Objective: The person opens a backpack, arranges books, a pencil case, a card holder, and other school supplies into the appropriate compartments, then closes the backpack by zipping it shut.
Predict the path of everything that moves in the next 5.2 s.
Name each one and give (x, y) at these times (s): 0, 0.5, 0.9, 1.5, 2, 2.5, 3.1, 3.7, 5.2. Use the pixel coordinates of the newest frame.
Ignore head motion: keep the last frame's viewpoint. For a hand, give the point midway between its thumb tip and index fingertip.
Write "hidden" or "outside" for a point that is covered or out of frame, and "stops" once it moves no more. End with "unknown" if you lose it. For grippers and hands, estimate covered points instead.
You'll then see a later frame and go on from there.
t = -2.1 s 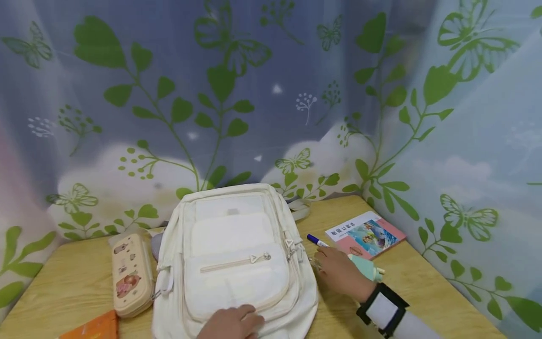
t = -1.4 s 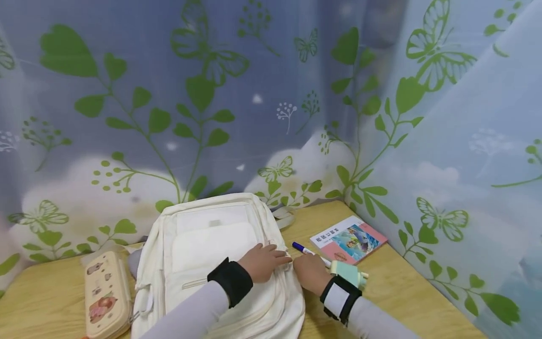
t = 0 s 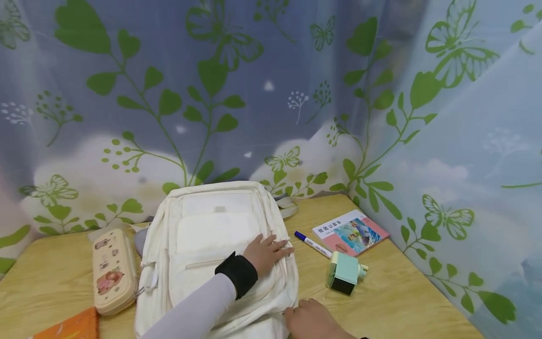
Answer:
white backpack: (218, 259) (219, 259) (220, 260) (220, 264) (222, 265) (227, 263) (223, 264) (227, 262) (230, 254)
pink and white book: (351, 234) (351, 234) (351, 234) (351, 234) (351, 234) (351, 234) (351, 234) (351, 234) (340, 238)
left hand: (284, 251) (284, 299) (286, 316) (273, 325) (213, 329) (165, 332) (138, 313) (129, 279) (220, 260)
right hand: (290, 323) (296, 299) (300, 288) (281, 301) (286, 293) (289, 289) (251, 308) (260, 306) (330, 227)

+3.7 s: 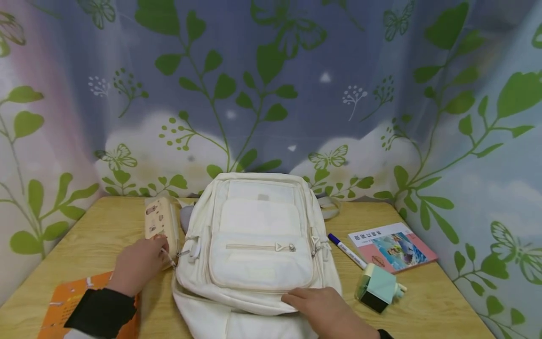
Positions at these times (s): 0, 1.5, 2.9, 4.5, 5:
white backpack: (258, 251) (264, 246) (266, 246) (271, 238) (268, 238)
pink and white book: (392, 248) (380, 250) (382, 210) hidden hidden
left hand: (171, 249) (254, 250) (257, 253) (255, 223) (250, 227)
right hand: (286, 302) (370, 237) (394, 220) unknown

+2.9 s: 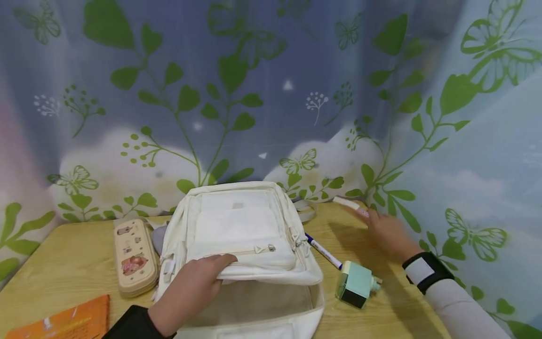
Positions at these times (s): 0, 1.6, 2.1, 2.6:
pink and white book: (353, 208) hidden hidden (223, 266)
left hand: (233, 264) (227, 233) (222, 238) (227, 229)

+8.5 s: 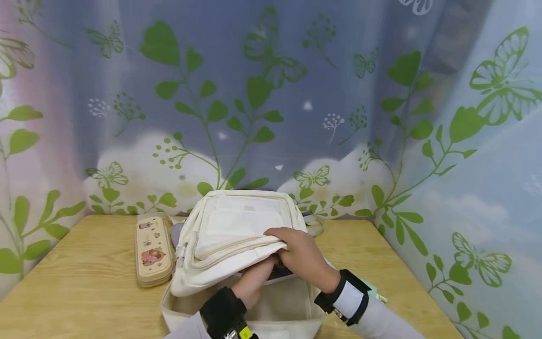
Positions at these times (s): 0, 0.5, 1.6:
right hand: (268, 235) (282, 255) (194, 264)

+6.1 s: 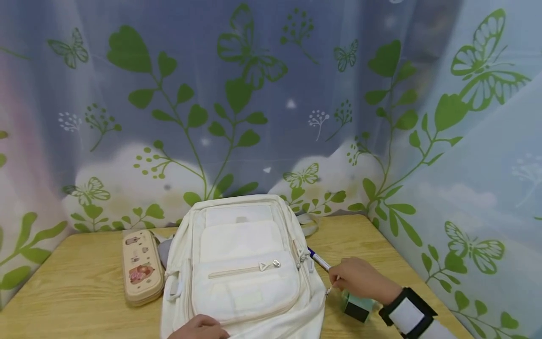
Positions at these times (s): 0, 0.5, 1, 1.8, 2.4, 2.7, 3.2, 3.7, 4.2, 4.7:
right hand: (331, 282) (318, 250) (312, 253) (305, 256) (324, 285) (324, 311) unknown

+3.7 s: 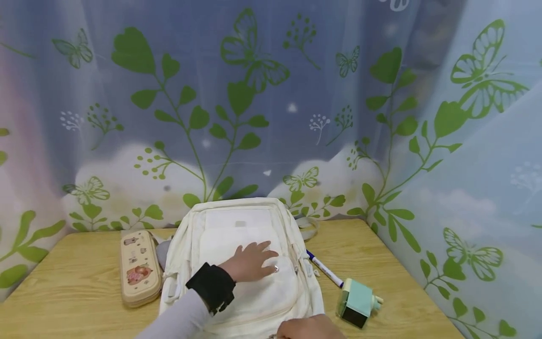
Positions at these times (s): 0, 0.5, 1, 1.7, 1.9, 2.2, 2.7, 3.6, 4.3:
left hand: (275, 258) (278, 329) (272, 336) unknown
right hand: (277, 332) (281, 316) (273, 319) (270, 320) (271, 322) (272, 328) (273, 334) (280, 336) (330, 284)

